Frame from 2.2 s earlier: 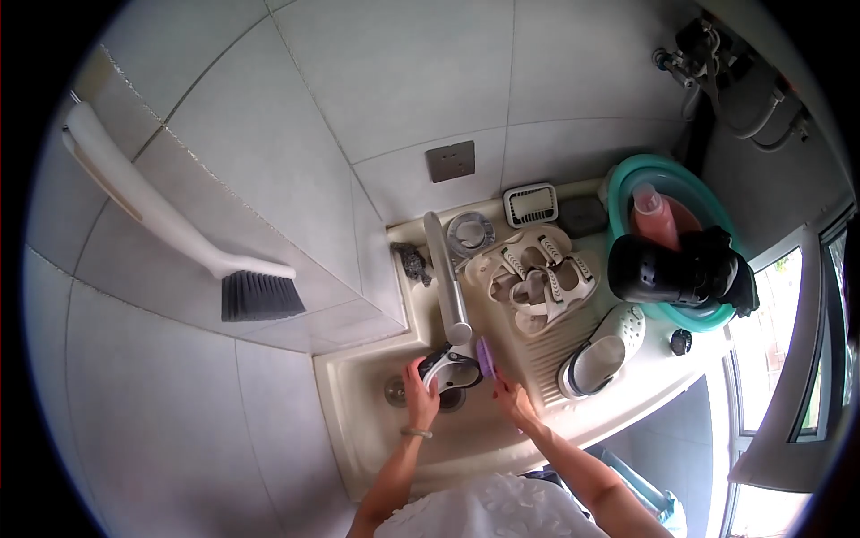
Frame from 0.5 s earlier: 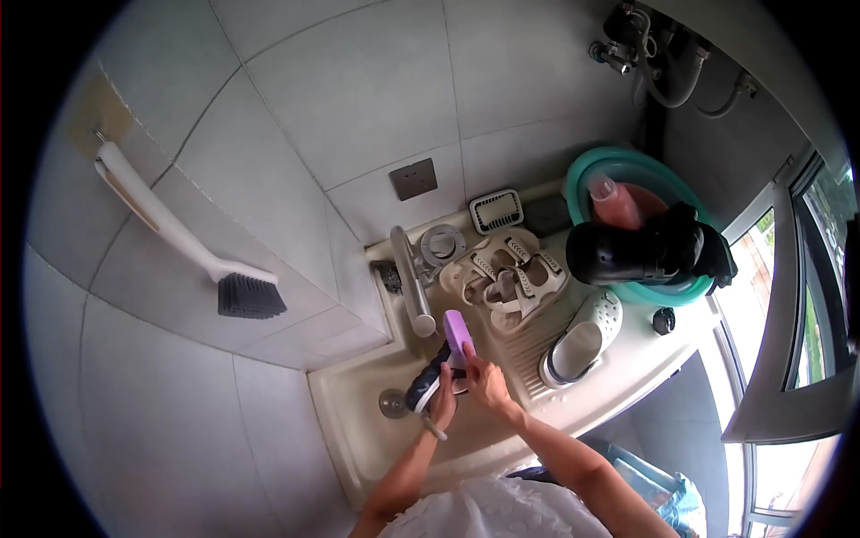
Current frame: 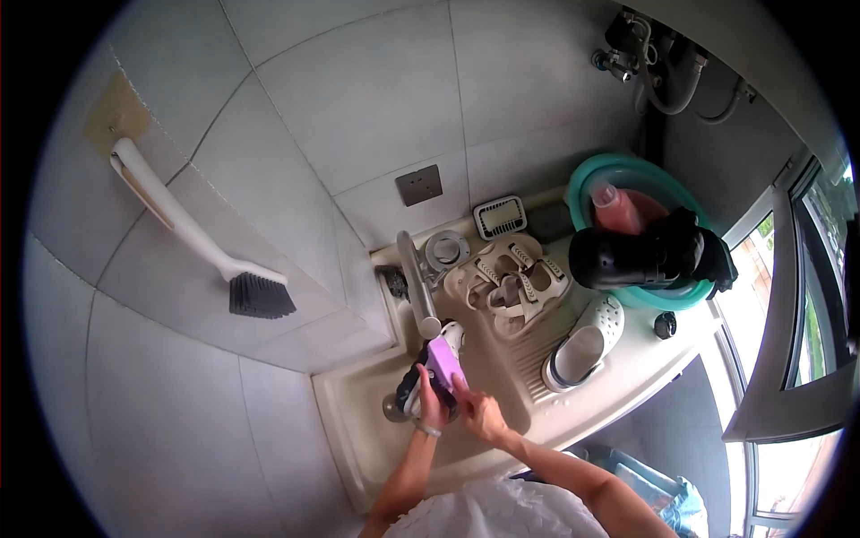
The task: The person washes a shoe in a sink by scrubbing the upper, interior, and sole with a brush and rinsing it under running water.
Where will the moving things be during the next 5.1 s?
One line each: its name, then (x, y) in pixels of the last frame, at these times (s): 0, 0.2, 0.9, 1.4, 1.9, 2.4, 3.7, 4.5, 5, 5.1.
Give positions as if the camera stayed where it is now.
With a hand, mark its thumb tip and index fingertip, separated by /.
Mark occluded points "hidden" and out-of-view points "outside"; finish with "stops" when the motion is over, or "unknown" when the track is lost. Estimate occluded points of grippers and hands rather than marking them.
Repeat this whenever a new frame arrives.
white clog with navy sole and strap: (429, 371) (429, 370) (419, 376) (432, 364) (426, 374) (423, 380) (438, 365) (437, 374) (440, 385) (438, 382)
purple scrubbing brush: (450, 371) (456, 350) (463, 334) (450, 362) (444, 375) (454, 350) (481, 317) (465, 346) (464, 336) (465, 332)
left hand: (424, 365)/(447, 360) (424, 363)/(440, 357) (407, 373)/(437, 353) (416, 353)/(445, 344) (415, 364)/(443, 354) (417, 366)/(445, 355) (460, 352)/(458, 343) (458, 353)/(458, 347) (453, 357)/(454, 354) (453, 357)/(453, 354)
right hand: (465, 392)/(459, 368) (463, 379)/(460, 357) (473, 357)/(472, 335) (466, 384)/(460, 359) (464, 402)/(453, 376) (463, 390)/(454, 363) (473, 352)/(479, 322) (471, 373)/(466, 349) stops

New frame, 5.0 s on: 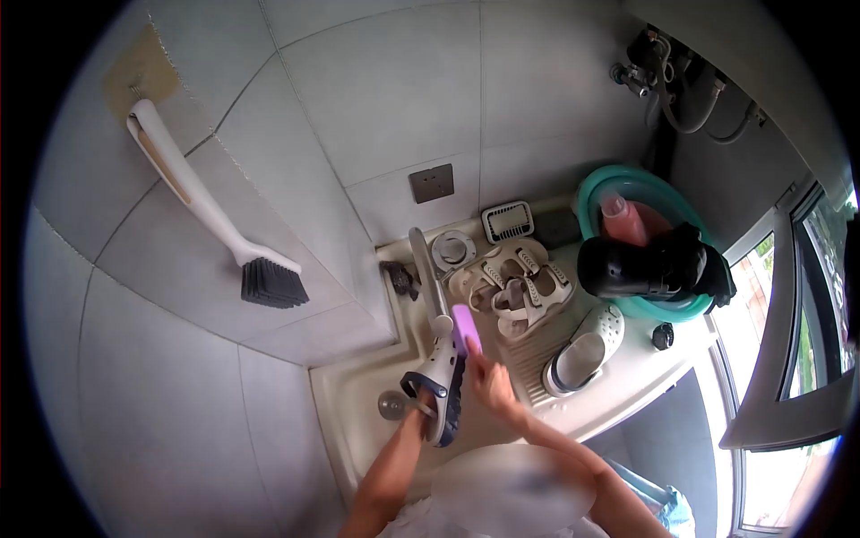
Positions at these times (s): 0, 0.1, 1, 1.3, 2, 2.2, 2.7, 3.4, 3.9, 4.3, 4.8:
white clog with navy sole and strap: (441, 385) (439, 382) (438, 367) (434, 370) (427, 361) (430, 360) (433, 359) (446, 384) (429, 376) (420, 374) (421, 374)
purple scrubbing brush: (469, 336) (470, 333) (461, 365) (459, 361) (496, 338) (503, 349) (505, 351) (453, 358) (478, 351) (466, 360) (449, 351)
right hand: (471, 373)/(468, 348) (472, 372)/(467, 350) (476, 393)/(466, 374) (474, 390)/(464, 370) (501, 366)/(502, 345) (508, 373)/(509, 354) (510, 378)/(512, 359) (483, 375)/(468, 358) (493, 370)/(475, 357) (488, 374)/(468, 363) (470, 375)/(453, 360)

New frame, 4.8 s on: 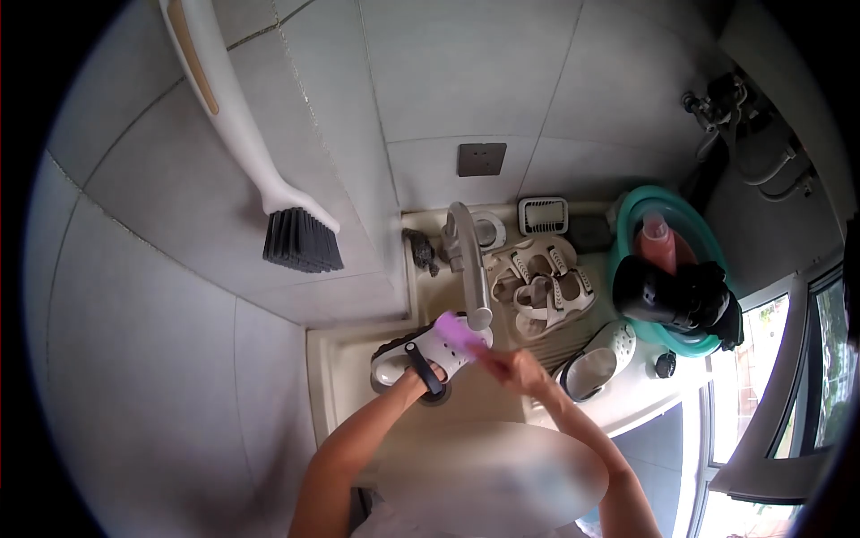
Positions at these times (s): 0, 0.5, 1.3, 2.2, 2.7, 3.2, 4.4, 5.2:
white clog with navy sole and strap: (429, 356) (438, 351) (445, 364) (448, 369) (446, 366) (440, 370) (444, 376) (461, 358)
purple scrubbing brush: (466, 340) (459, 356) (483, 348) (479, 342) (492, 335) (462, 350) (486, 345) (482, 314)
left hand: (470, 355)/(466, 347) (468, 355)/(466, 348) (472, 337)/(471, 332) (472, 342)/(474, 328) (455, 350)/(459, 330) (450, 352)/(455, 324) (447, 348)/(461, 332) (455, 366)/(423, 328)
right hand: (484, 369)/(470, 351) (472, 375)/(466, 356) (490, 358)/(489, 336) (478, 355)/(478, 337) (494, 356)/(493, 339) (472, 362)/(470, 346) (474, 346)/(483, 326) (461, 366)/(475, 304)

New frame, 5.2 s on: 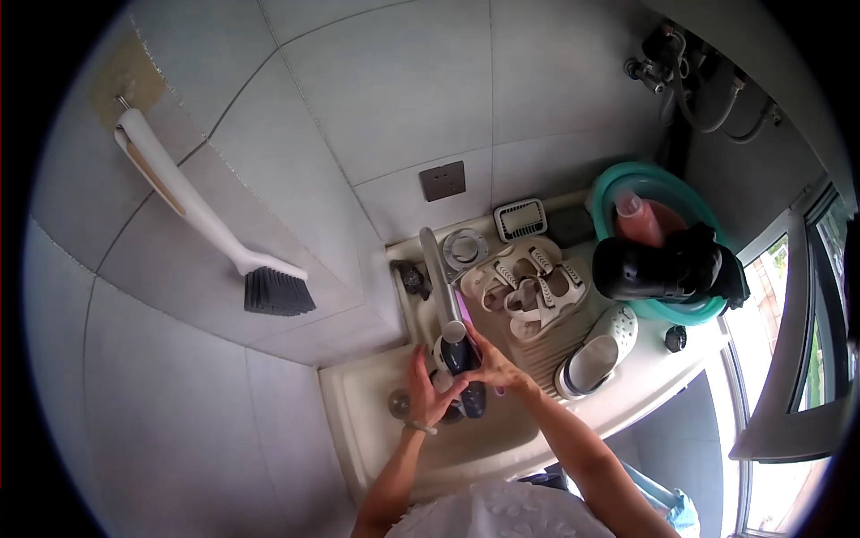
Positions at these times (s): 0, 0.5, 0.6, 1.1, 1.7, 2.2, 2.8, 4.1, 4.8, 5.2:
white clog with navy sole and strap: (460, 371) (462, 360) (465, 355) (454, 364) (452, 367) (469, 364) (458, 375) (464, 390) (459, 384) (446, 381)
purple scrubbing brush: (472, 327) (492, 338) (496, 350) (473, 363) (470, 364) (491, 335) (474, 370) (478, 331) (477, 336) (466, 364)
left hand: (457, 380)/(420, 350) (481, 368)/(460, 340) (481, 361)/(461, 336) (474, 356)/(463, 342) (465, 354)/(457, 338) (477, 366)/(456, 340) (455, 397)/(431, 367) (461, 385)/(446, 361) (447, 382)/(430, 359) (441, 382)/(423, 359)
right hand: (459, 379)/(465, 318) (498, 375)/(500, 339) (504, 386)/(502, 357) (484, 390)/(482, 365) (481, 383)/(478, 373) (491, 361)/(492, 346) (477, 387)/(476, 385) (478, 372)/(477, 350) (476, 380)/(474, 358) (475, 392)/(474, 370)

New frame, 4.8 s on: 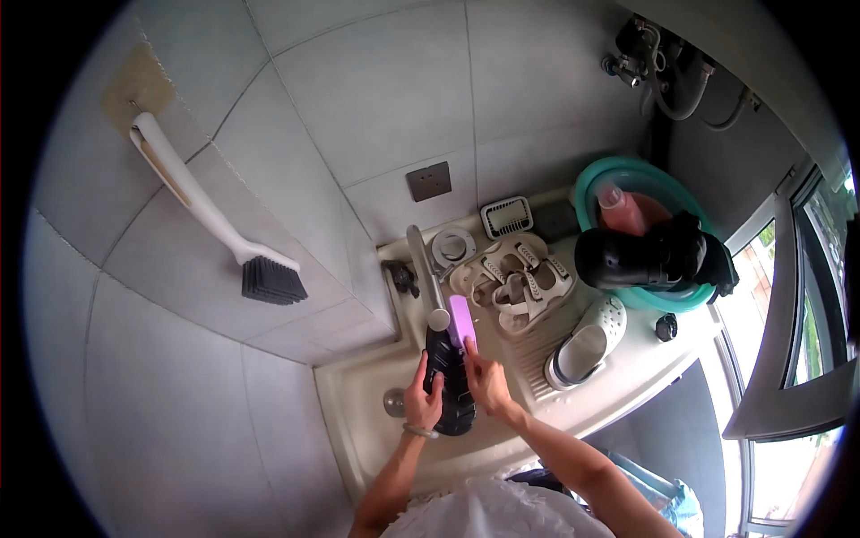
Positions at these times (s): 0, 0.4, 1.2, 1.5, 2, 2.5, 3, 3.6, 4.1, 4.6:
white clog with navy sole and strap: (449, 377) (436, 373) (436, 367) (441, 362) (446, 361) (452, 358) (465, 356) (435, 351) (459, 359) (434, 350)
purple scrubbing brush: (465, 328) (455, 355) (486, 322) (484, 318) (476, 311) (467, 349) (478, 357) (446, 365) (471, 362) (466, 386)
left hand: (437, 374)/(420, 353) (431, 374)/(413, 352) (416, 372)/(408, 351) (425, 375)/(412, 351) (431, 381)/(417, 353) (432, 359)/(434, 344) (453, 395)/(443, 356) (434, 394)/(425, 356) (446, 398)/(436, 362) (443, 383)/(420, 347)
right hand: (465, 371)/(463, 350) (465, 383)/(463, 361) (492, 347)/(491, 330) (487, 343)/(490, 327) (486, 334)/(483, 319) (479, 380)/(481, 355) (471, 376)/(469, 363) (450, 374)/(450, 368) (464, 381)/(460, 366) (481, 409)/(475, 390)

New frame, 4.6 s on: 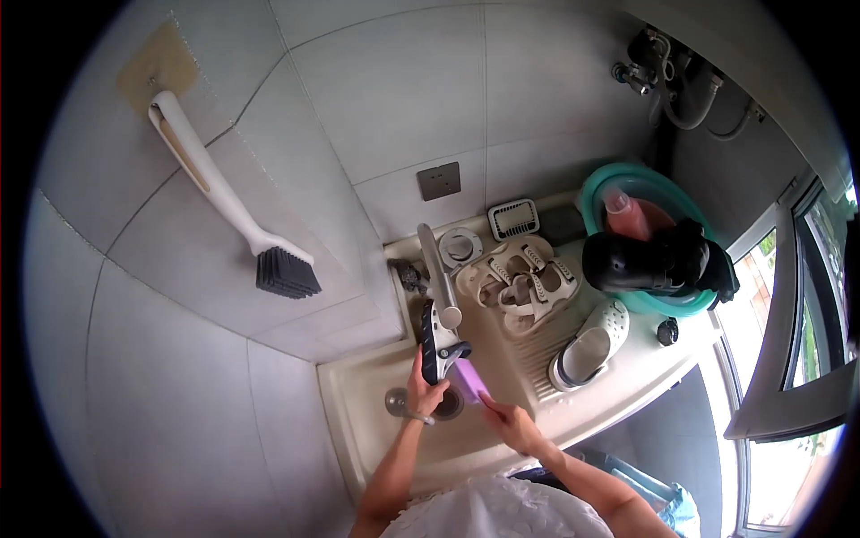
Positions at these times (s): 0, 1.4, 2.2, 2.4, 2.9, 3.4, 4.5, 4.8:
white clog with navy sole and strap: (439, 348) (443, 379) (469, 376) (466, 372) (461, 358) (451, 379) (437, 379) (436, 367)
purple scrubbing brush: (472, 385) (477, 315) (480, 325) (470, 356) (475, 342) (457, 366) (465, 351) (457, 395)
left hand: (448, 382)/(426, 346) (433, 421)/(416, 392) (474, 371)/(438, 344) (466, 363)/(445, 343) (464, 363)/(448, 342) (448, 394)/(441, 371) (423, 417)/(414, 382) (405, 414)/(401, 375)
right hand: (486, 408)/(481, 389) (481, 336)/(481, 321) (479, 353)/(484, 330) (485, 377)/(482, 356) (482, 361)/(481, 350) (464, 380)/(462, 375) (474, 367)/(472, 353) (463, 386)/(464, 386)

